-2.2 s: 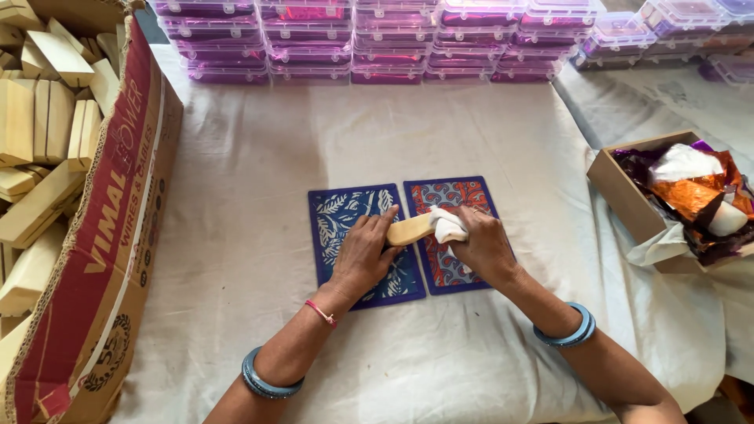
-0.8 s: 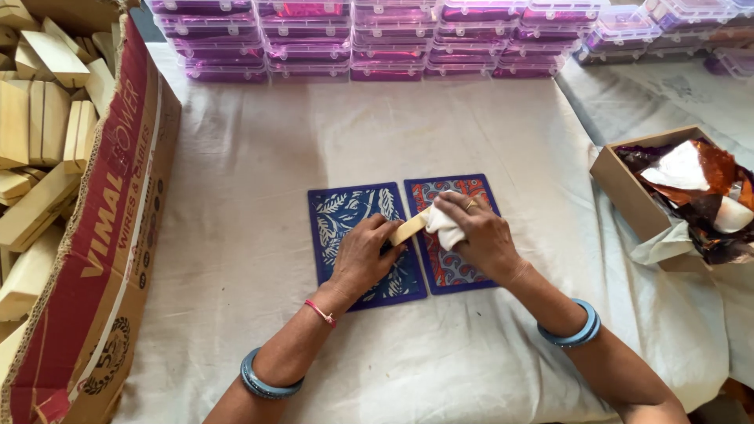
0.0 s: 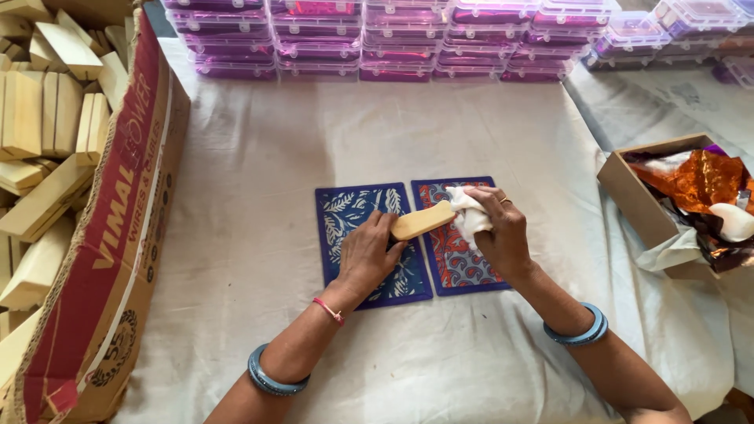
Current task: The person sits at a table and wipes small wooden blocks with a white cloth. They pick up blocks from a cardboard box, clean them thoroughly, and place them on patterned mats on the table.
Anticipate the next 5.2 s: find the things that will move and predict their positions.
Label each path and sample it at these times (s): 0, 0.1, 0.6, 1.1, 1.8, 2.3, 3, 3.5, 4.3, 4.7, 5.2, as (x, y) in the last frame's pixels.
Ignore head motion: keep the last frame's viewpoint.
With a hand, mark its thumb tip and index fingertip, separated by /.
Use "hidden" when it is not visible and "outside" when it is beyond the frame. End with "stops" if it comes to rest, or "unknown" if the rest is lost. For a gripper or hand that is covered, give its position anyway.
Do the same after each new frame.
white cloth: (469, 216) (452, 206) (424, 229) (443, 228) (455, 215) (422, 240) (460, 222) (435, 247) (451, 222) (450, 228) (460, 239)
left hand: (406, 245)/(394, 218) (405, 245)/(395, 219) (399, 245)/(393, 223) (406, 246)/(393, 223) (411, 232)/(397, 223) (404, 243)/(401, 223) (408, 240)/(403, 223) (411, 252)/(418, 227) (414, 240)/(411, 217) (424, 249)/(428, 218) (420, 242)/(412, 222)
right hand: (477, 217)/(469, 189) (460, 221)/(457, 190) (429, 247)/(412, 223) (444, 247)/(434, 220) (456, 233)/(445, 203) (431, 261)/(415, 228) (459, 226)/(454, 200) (432, 270)/(432, 240) (453, 245)/(439, 206) (455, 244)/(443, 210) (443, 250)/(456, 222)

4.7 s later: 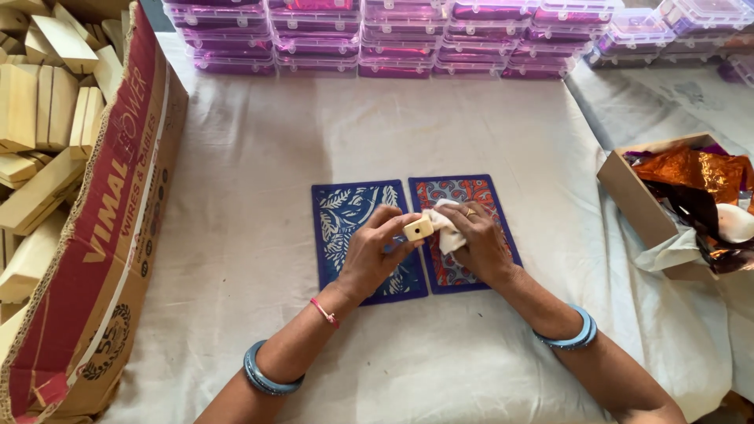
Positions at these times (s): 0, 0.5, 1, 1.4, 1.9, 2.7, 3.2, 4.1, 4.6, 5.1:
white cloth: (447, 225) (455, 235) (445, 245) (448, 249) (444, 242) (470, 231) (451, 241) (430, 236) (445, 229) (473, 215)
left hand: (420, 245)/(423, 214) (416, 238)/(408, 219) (414, 248)/(416, 226) (417, 243)/(412, 224) (419, 246)/(417, 225) (418, 245)/(417, 226) (419, 249)/(418, 225) (409, 250)/(400, 233) (411, 251)/(401, 233) (398, 227)/(392, 213)
right hand: (451, 241)/(439, 207) (438, 246)/(451, 218) (431, 259)/(431, 243) (435, 262)/(430, 254) (429, 258)/(430, 233) (444, 238)/(461, 216) (434, 249)/(442, 221) (419, 247)/(423, 204) (444, 235)/(432, 204) (473, 207)/(481, 191)

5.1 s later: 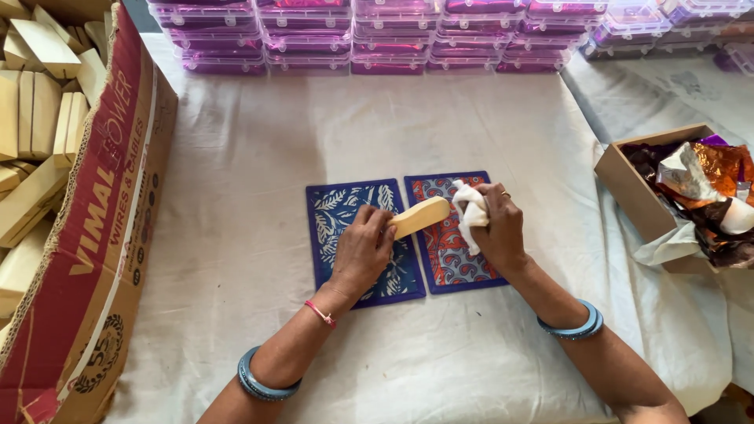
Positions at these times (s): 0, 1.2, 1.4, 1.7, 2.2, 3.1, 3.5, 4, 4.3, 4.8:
white cloth: (470, 213) (425, 228) (451, 214) (426, 230) (448, 219) (430, 227) (444, 232) (414, 241) (436, 231) (437, 251)
curved wooden block: (419, 217) (409, 227) (417, 221) (408, 226) (413, 220) (411, 230) (409, 222) (398, 227) (404, 227) (404, 240)
left hand: (396, 227)/(389, 213) (395, 249)/(391, 200) (401, 246)/(394, 202) (399, 249)/(393, 201) (396, 245)/(386, 205) (401, 247)/(410, 205) (392, 237)/(384, 197) (380, 243)/(393, 201) (396, 243)/(392, 222) (397, 259)/(399, 232)
right hand: (471, 205)/(478, 190) (427, 257)/(408, 223) (450, 224)/(442, 199) (429, 255)/(409, 224) (449, 229)/(439, 194) (433, 249)/(417, 209) (443, 240)/(437, 207) (414, 262)/(392, 230) (436, 241)/(426, 204) (438, 255)/(423, 220)

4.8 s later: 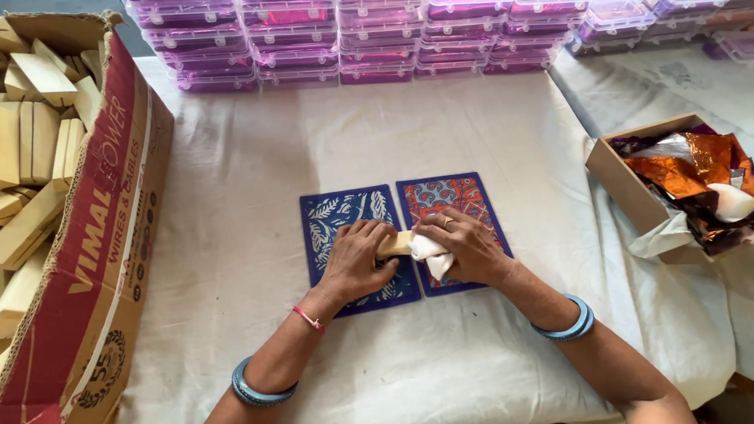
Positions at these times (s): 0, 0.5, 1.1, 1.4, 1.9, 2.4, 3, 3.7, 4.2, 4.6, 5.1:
white cloth: (431, 253) (459, 211) (453, 211) (425, 238) (420, 237) (423, 238) (425, 238) (433, 224) (428, 213) stops
curved wooden block: (399, 244) (437, 190) (444, 185) stops
grooved wooden block: hidden hidden hidden hidden hidden hidden hidden hidden (300, 210) (377, 214) (380, 219)
left hand: (392, 264)/(392, 236) (386, 249)/(381, 215) (387, 248)/(385, 228) (382, 248)/(380, 228) (274, 233)/(263, 189) outside outside unknown
right hand: (433, 257)/(415, 223) (453, 221)/(454, 186) (446, 218)/(452, 187) (447, 249)/(409, 216) (428, 246)/(400, 216) (435, 251)/(404, 218) (427, 254)/(405, 215) (442, 240)/(423, 214) (423, 237)/(413, 214) (429, 232)/(420, 201) (431, 223)/(422, 202)

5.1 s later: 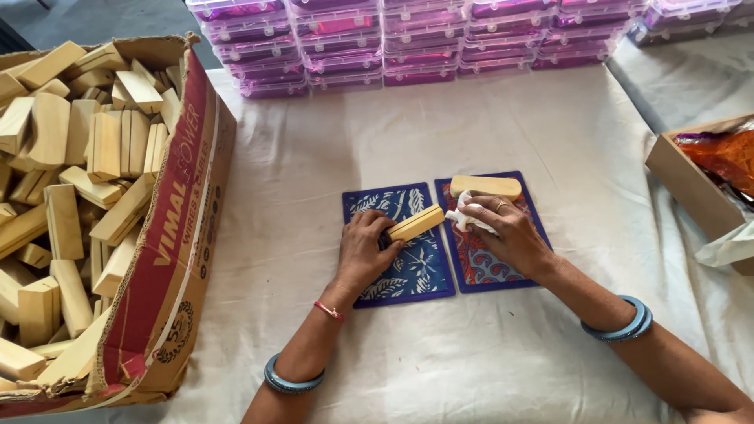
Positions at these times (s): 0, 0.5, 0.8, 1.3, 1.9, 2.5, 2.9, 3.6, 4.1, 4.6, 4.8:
white cloth: (467, 214) (398, 224) (418, 219) (395, 224) (398, 223) (420, 205) (413, 217) (433, 201) (421, 201) (413, 205) (433, 195)
grooved wooden block: (415, 224) (403, 230) (406, 228) (410, 223) (411, 223) (403, 215) (403, 213) (405, 215) (407, 225) (407, 226) (410, 217)
left hand: (402, 243)/(394, 225) (400, 247)/(393, 225) (402, 247)/(393, 226) (397, 246)/(391, 225) (396, 246)/(391, 225) (397, 231)/(388, 212) (394, 241)/(385, 201) (396, 240)/(384, 222) (399, 245)/(386, 209) (399, 246)/(385, 197) (395, 233)/(392, 209)
right hand: (466, 230)/(457, 208) (402, 239)/(395, 228) (419, 227)/(409, 221) (406, 240)/(390, 230) (409, 242)/(391, 231) (422, 220)/(411, 206) (415, 228)/(403, 213) (429, 210)/(422, 195) (422, 213)/(413, 199) (418, 225)/(403, 215) (433, 204)/(425, 191)

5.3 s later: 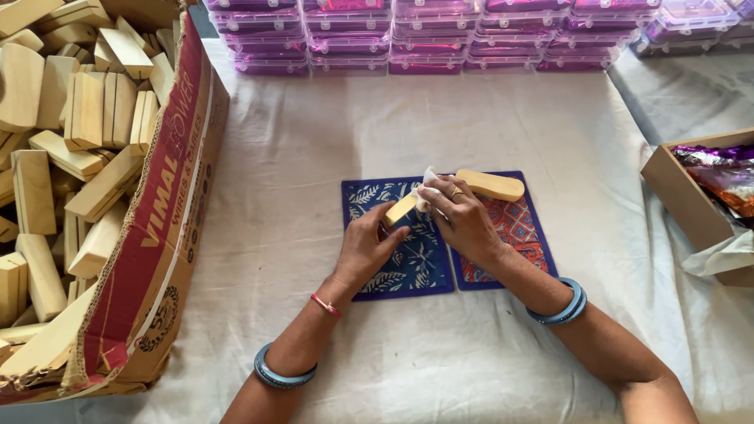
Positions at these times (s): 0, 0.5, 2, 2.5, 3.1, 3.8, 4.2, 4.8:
white cloth: (426, 192) (406, 213) (426, 196) (403, 212) (431, 193) (402, 213) (412, 204) (402, 214)
left hand: (406, 225)/(396, 203) (393, 231)/(396, 207) (394, 239)/(381, 214) (388, 236)/(379, 216) (395, 219)/(387, 224) (392, 234)/(382, 191) (396, 228)/(387, 198) (393, 239)/(388, 218)
right hand: (428, 206)/(421, 188) (415, 231)/(399, 215) (424, 220)/(410, 207) (409, 237)/(388, 224) (430, 204)/(420, 188) (409, 238)/(386, 222) (422, 228)/(401, 209) (415, 236)/(394, 221)

